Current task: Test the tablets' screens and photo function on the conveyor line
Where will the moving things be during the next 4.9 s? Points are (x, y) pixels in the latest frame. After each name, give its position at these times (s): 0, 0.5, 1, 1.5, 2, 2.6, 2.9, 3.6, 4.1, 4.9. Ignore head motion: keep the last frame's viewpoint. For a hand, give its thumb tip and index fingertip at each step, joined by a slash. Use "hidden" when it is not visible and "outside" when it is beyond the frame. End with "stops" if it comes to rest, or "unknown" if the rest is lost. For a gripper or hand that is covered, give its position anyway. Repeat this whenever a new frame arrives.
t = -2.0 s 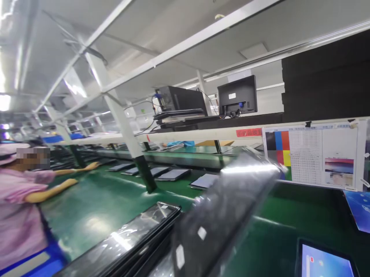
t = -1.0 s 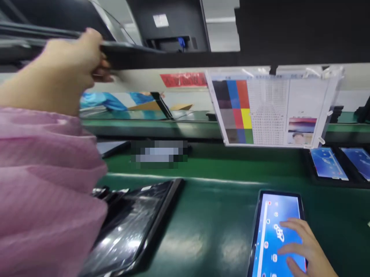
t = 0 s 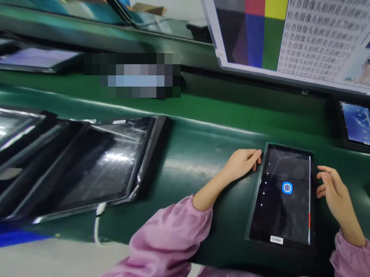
black tablet with lit screen: (283, 195) (267, 193) (267, 194) (265, 197) (264, 196) (267, 196) stops
left hand: (261, 152)/(258, 166) (252, 146)/(253, 151) (249, 143)/(256, 143) (254, 150)/(254, 148) (251, 150)/(252, 146) (253, 151)/(245, 147) (248, 148)/(243, 148) (252, 151)/(243, 147) (253, 152)/(242, 147) (250, 154)/(241, 147)
right hand: (324, 172)/(318, 170) (311, 173)/(309, 170) (307, 176)/(306, 179) (306, 176)/(307, 179) (304, 186)/(305, 167) (304, 186)/(291, 172) (304, 187)/(293, 173) (309, 187)/(297, 175) stops

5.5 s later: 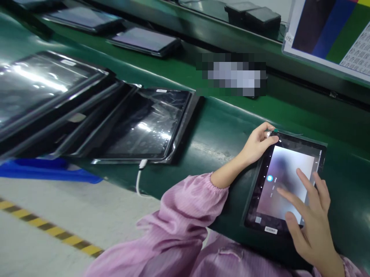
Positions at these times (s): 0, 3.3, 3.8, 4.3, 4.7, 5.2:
black tablet with lit screen: (286, 185) (365, 121) outside stops
black tablet with lit screen: (234, 78) (234, 78) (234, 78) (282, 88) (306, 81) (311, 148)
left hand: (279, 138)/(272, 133) (314, 142)/(318, 123) (289, 92)/(287, 89) (253, 93)/(250, 92) (261, 102)/(259, 96) (282, 217)/(299, 182)

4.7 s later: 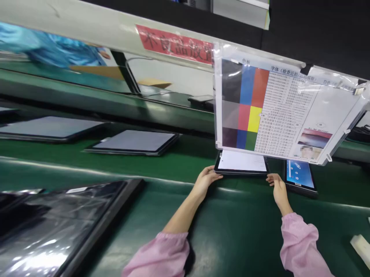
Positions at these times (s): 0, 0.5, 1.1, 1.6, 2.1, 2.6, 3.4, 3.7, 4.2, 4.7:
black tablet with lit screen: (242, 161) (255, 218) (258, 249) (259, 248) (261, 269) stops
left hand: (218, 173)/(216, 167) outside/(268, 262) (229, 247)/(231, 228) (234, 229)/(228, 202) (231, 271)/(225, 206) outside/(232, 223) (238, 244)/(230, 212) (238, 244)/(230, 213) (238, 244)/(231, 214) (242, 207)/(240, 193)
right hand: (274, 173)/(268, 176) (285, 175)/(281, 171) (291, 186)/(279, 182) (295, 203)/(284, 196) (291, 210)/(284, 200) (288, 212)/(281, 201) (292, 209)/(282, 205) stops

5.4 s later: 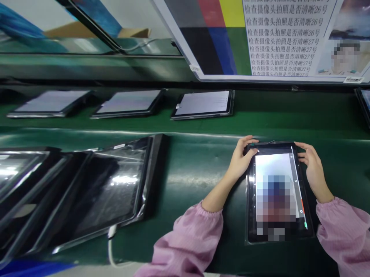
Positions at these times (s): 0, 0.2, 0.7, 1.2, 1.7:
left hand: (255, 150)/(252, 139) (255, 153)/(253, 139) (254, 177)/(254, 139) (257, 185)/(253, 139) (261, 244)/(245, 189)
right hand: (307, 147)/(297, 145) (308, 147)/(297, 144) (308, 148)/(296, 145) (307, 147)/(296, 145) (318, 148)/(306, 146)

